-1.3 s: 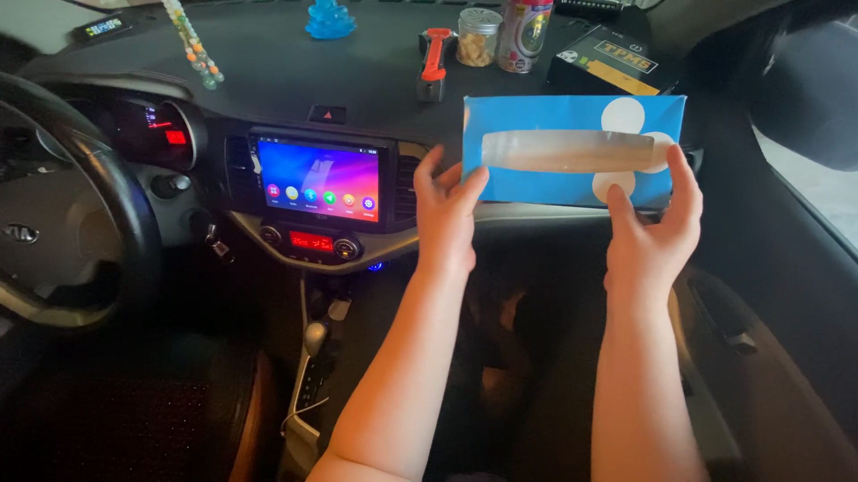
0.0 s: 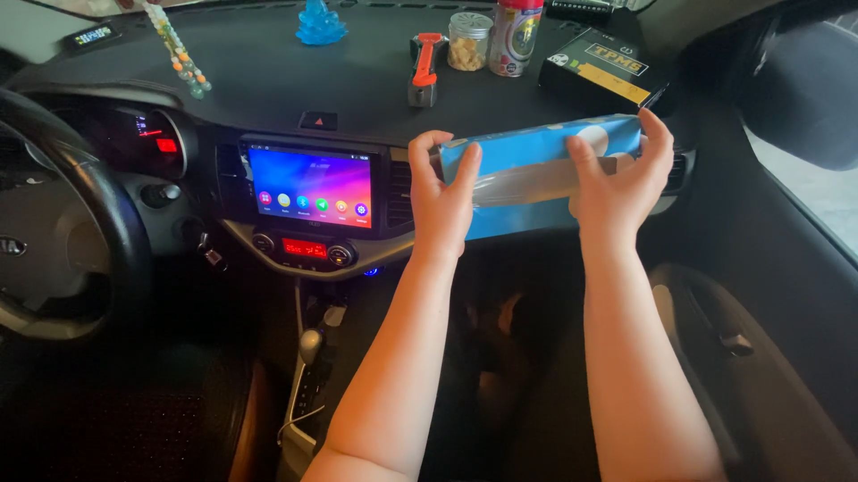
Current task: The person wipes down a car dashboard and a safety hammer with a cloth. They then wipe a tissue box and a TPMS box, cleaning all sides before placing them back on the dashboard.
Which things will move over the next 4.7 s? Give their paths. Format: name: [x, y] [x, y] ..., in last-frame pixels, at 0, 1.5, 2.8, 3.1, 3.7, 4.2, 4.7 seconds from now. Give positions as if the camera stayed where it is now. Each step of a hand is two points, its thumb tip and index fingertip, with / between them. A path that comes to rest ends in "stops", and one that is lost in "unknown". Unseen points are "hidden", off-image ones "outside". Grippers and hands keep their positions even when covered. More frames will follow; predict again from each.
blue tissue box: [539, 177] [532, 174] [524, 173] [521, 182] [526, 192] [525, 182] [527, 182]
left hand: [475, 150]/[450, 136] [496, 178]/[499, 168] [501, 164]/[496, 168] [511, 144]/[499, 142] [482, 146]/[470, 124] [473, 167]/[472, 156] [475, 172]/[479, 162]
right hand: [572, 142]/[645, 112] [566, 171]/[608, 130] [553, 174]/[599, 139] [556, 181]/[595, 150] [567, 181]/[592, 162] [548, 183]/[571, 135] [571, 159]/[574, 136]

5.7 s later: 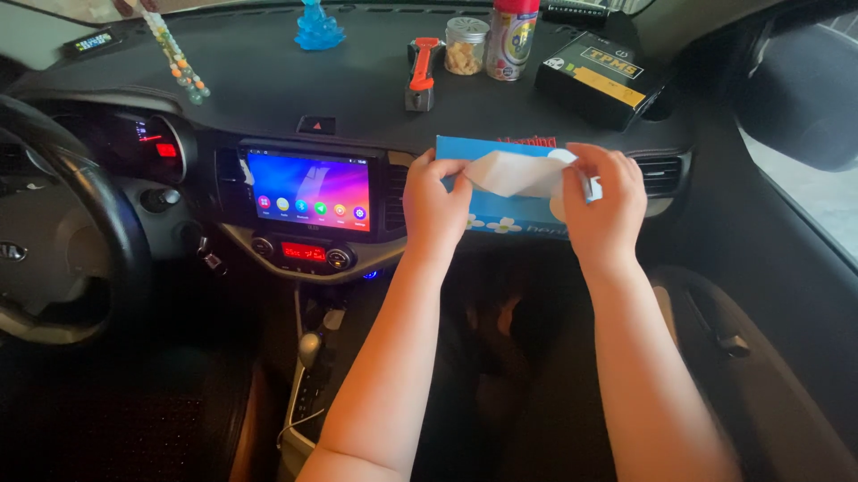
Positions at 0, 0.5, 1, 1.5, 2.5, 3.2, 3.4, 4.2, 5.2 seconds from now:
blue tissue box: [517, 185] [520, 185] [516, 178] [532, 148] [489, 133] [560, 88] [582, 83] [577, 35] [570, 19]
black TPMS box: [599, 79] [599, 79] [599, 79] [599, 79] [656, 55] [677, 91] [680, 101] [623, 117] [568, 85]
left hand: [468, 171]/[466, 169] [464, 175]/[465, 168] [463, 170]/[463, 164] [500, 201]/[485, 143] [477, 185]/[448, 142] [574, 133]/[541, 106] [585, 124]/[562, 103] [534, 78]/[548, 56] [510, 146]/[506, 119]
right hand: [569, 171]/[573, 151] [539, 191]/[546, 170] [502, 244]/[524, 184] [532, 199]/[549, 154] [645, 121]/[682, 83] [675, 156]/[716, 111] [680, 165]/[723, 118] [644, 176]/[668, 119] [587, 145]/[622, 88]

